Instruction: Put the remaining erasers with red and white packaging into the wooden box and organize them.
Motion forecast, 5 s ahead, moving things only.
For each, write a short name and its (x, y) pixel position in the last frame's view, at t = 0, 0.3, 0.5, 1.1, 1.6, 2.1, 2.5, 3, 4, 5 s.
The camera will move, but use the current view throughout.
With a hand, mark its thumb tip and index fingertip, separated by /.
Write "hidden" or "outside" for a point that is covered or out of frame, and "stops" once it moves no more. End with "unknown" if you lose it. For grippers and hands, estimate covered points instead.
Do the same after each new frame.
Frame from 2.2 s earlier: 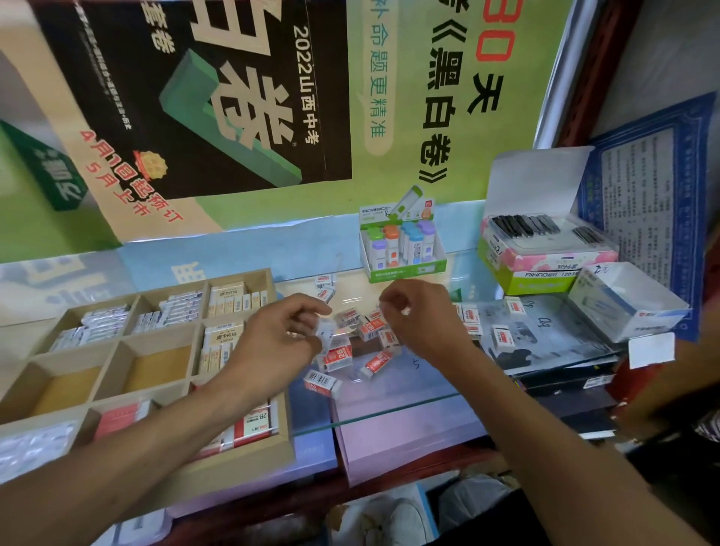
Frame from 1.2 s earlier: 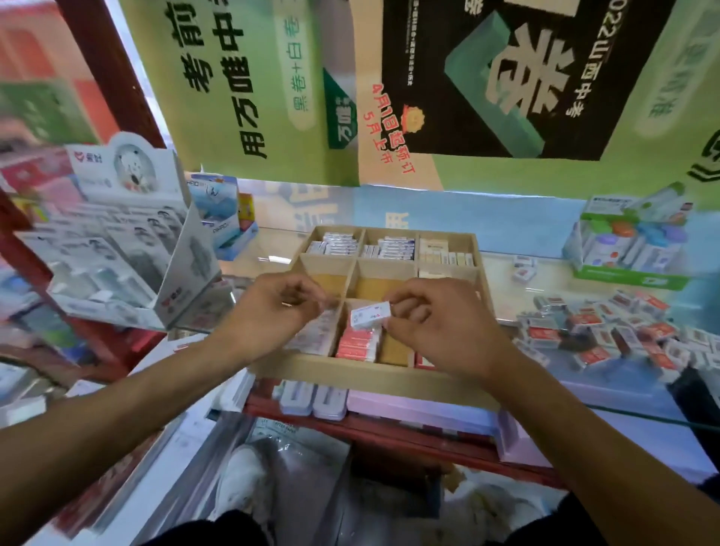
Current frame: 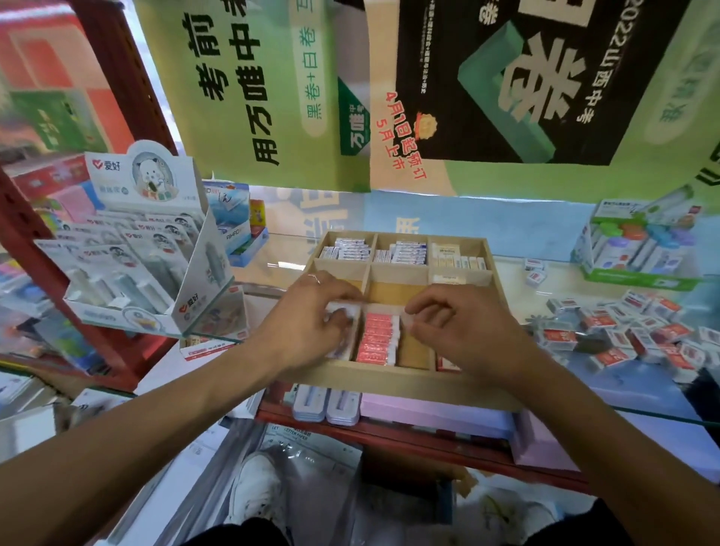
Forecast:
red and white eraser: (557, 337) (557, 337) (557, 337) (562, 337) (552, 334) (547, 339) (558, 340) (518, 293) (410, 302) hidden
red and white eraser: (611, 358) (611, 358) (611, 358) (611, 358) (606, 352) (608, 354) (607, 354) (559, 322) (448, 266) (445, 285)
left hand: (341, 311)/(364, 294) (462, 300)/(484, 298) (524, 314)/(543, 316) (561, 333)/(569, 323) (540, 333)/(564, 327) (536, 325)/(556, 333) (559, 338)/(569, 331) (516, 293)/(538, 274) (404, 298)/(415, 295) (416, 286)/(432, 276)
right hand: (406, 324)/(401, 313) (518, 324)/(511, 313) (588, 332)/(582, 322) (612, 365)/(589, 333) (623, 353)/(594, 319) (623, 360)/(592, 325) (613, 359)/(592, 339) (558, 324)/(560, 309) (449, 268)/(450, 258) (449, 291)/(446, 276)

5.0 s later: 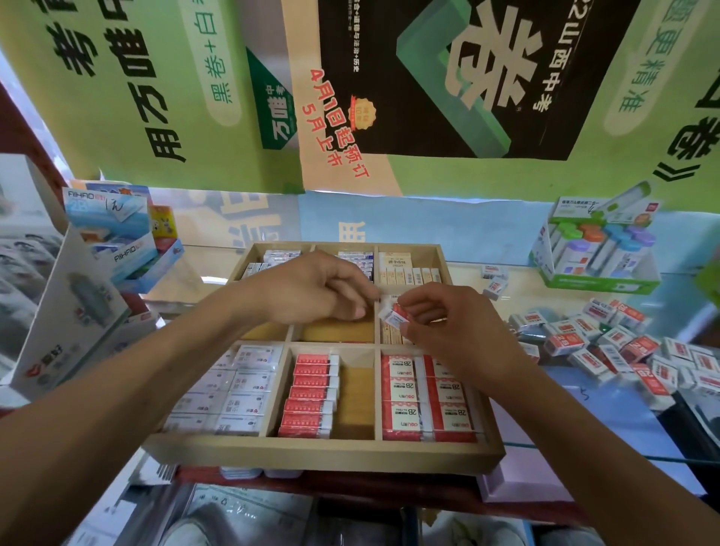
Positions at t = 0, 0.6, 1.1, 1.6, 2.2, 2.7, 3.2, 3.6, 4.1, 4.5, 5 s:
red and white eraser: (394, 314) (345, 298) (345, 326) (353, 334) hidden hidden hidden hidden (354, 337) stops
red and white eraser: hidden hidden hidden hidden (530, 355) (545, 352) (502, 325) (431, 317) (359, 307) (358, 327) (355, 326)
red and white eraser: (494, 386) (494, 386) (494, 386) (494, 386) (494, 386) (494, 386) (497, 383) (480, 319) (395, 303) (411, 304) (403, 313)
left hand: (358, 316)/(377, 303) (325, 305)/(338, 287) (335, 297)/(366, 289) (332, 321)/(370, 330) (447, 296)/(473, 304) (535, 350)/(541, 347) (471, 320)/(497, 318) (409, 318)/(427, 311) (353, 300)/(344, 301) (339, 314)/(362, 318) (389, 329)/(406, 305)
right hand: (399, 321)/(395, 301) (409, 305)/(405, 296) (412, 309)/(405, 301) (436, 308)/(430, 304) (526, 317)/(516, 308) (611, 348)/(596, 334) (509, 401)/(507, 377) (487, 322)/(495, 326) (405, 306)/(408, 306) (417, 305)/(420, 300) (422, 309)/(415, 304)

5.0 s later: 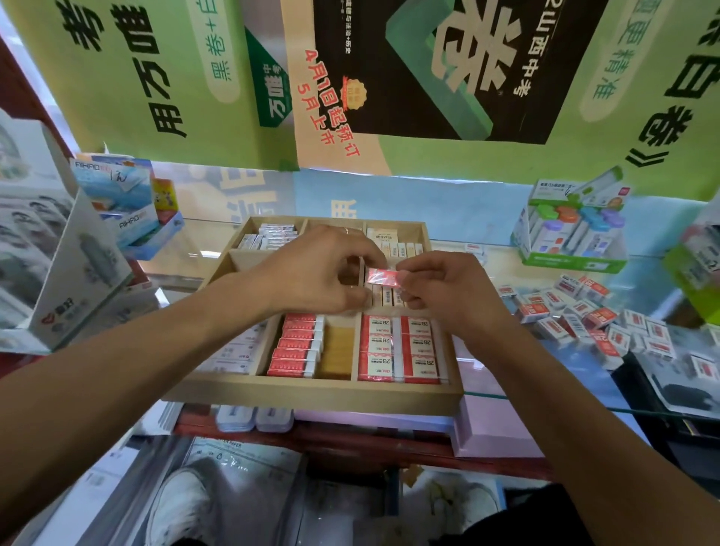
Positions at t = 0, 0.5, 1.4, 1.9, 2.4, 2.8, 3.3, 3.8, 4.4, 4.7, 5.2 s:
red and white eraser: (384, 277) (346, 264) (344, 274) (342, 280) stops
red and white eraser: hidden (539, 306) hidden hidden (545, 318) (574, 322) (554, 302) (432, 273) (332, 267) (345, 267) (344, 268)
red and white eraser: hidden hidden hidden hidden (599, 332) (602, 319) (594, 305) (470, 281) (374, 259) (387, 264) (394, 270)
left hand: (369, 290)/(386, 269) (333, 265)/(337, 261) (414, 253)/(433, 259) (539, 323)/(558, 307) (534, 327)/(551, 312) (561, 319)/(589, 321) (531, 294)/(551, 293) (395, 281)/(430, 266) (319, 253)/(331, 255) (331, 258)/(338, 260) (339, 275)/(345, 258)
right hand: (400, 273)/(394, 269) (418, 260)/(415, 259) (483, 291)/(478, 283) (599, 327)/(598, 329) (593, 351)/(589, 327) (613, 327)/(606, 320) (598, 308)/(597, 297) (479, 288)/(471, 274) (385, 262)/(378, 252) (401, 262)/(393, 255) (403, 269)/(398, 262)

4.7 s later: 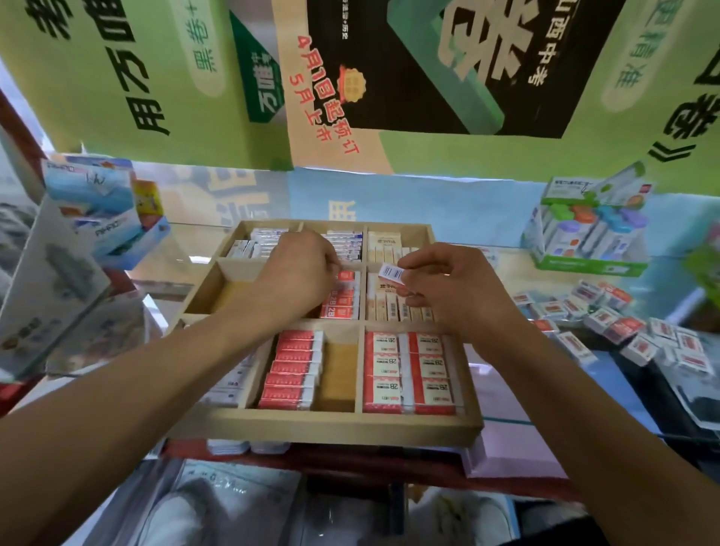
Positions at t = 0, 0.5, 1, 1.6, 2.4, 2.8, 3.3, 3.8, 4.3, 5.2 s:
red and white eraser: (393, 274) (401, 281) (401, 285) (361, 293) (307, 308) (306, 308) (299, 314) hidden hidden hidden
red and white eraser: (543, 328) (543, 328) (543, 328) (543, 328) (543, 328) (543, 328) (543, 328) (543, 328) (532, 330) (513, 335)
left hand: (330, 266)/(338, 269) (339, 285)/(345, 267) (325, 278)/(347, 274) (353, 306)/(365, 286) (284, 299)/(309, 302) (291, 306)/(311, 302) (305, 311)/(309, 313) (297, 305)/(316, 313) (449, 287)/(462, 284) (507, 339)/(524, 325)
right hand: (408, 272)/(399, 264) (411, 280)/(404, 272) (413, 284)/(407, 275) (373, 295)/(377, 270) (377, 289)/(376, 283) (377, 292)/(375, 287) (374, 300)/(371, 293) (372, 302)/(366, 297) (515, 295)/(507, 286) (600, 343)/(587, 327)

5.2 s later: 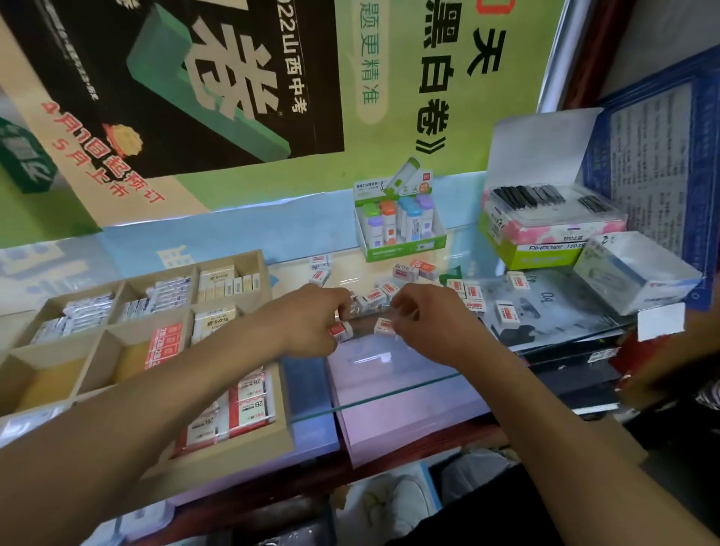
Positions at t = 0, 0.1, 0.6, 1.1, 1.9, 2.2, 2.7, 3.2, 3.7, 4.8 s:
red and white eraser: (341, 330) (334, 331) (332, 334) (331, 334) (278, 300) (156, 314) (125, 350) (124, 369) hidden (125, 376)
red and white eraser: hidden hidden (421, 309) (419, 303) (332, 290) (208, 315) (157, 329) (158, 334) (160, 342) (121, 362)
left hand: (331, 336)/(344, 319) (323, 337)/(338, 317) (317, 338)/(329, 326) (317, 341)/(332, 327) (273, 318)/(276, 298) (151, 331)/(157, 309) (126, 360)/(137, 343) (105, 368)/(137, 361) (111, 362)/(145, 364) (129, 351)/(141, 349)
right hand: (397, 316)/(390, 305) (402, 309)/(390, 294) (427, 317)/(412, 299) (398, 314)/(417, 299) (301, 302)/(339, 281) (219, 299)/(254, 287) (185, 313)/(201, 304) (161, 328)/(175, 319) (160, 339)/(175, 330) (174, 323)/(168, 327)

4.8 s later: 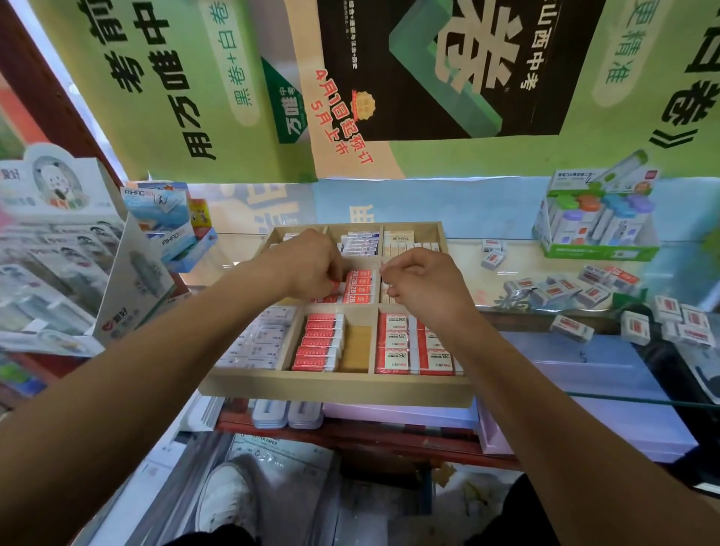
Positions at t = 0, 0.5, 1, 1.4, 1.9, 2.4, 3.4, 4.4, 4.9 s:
red and white eraser: (622, 278) (622, 278) (622, 278) (622, 278) (632, 282) (617, 258) (433, 271) (337, 285) (336, 290)
left hand: (337, 281)/(343, 282) (328, 285)/(341, 283) (456, 274)/(467, 272) (575, 299)/(581, 288) (617, 284)/(634, 280) (614, 267)/(615, 256) (426, 279)/(443, 265) (334, 276)/(343, 274) (337, 292)/(347, 287)
right hand: (385, 266)/(382, 268) (396, 270)/(390, 272) (511, 280)/(512, 275) (688, 311)/(677, 309) outside (698, 331)/(705, 300) (482, 290)/(477, 285) (400, 308)/(399, 299) (399, 313)/(398, 301)

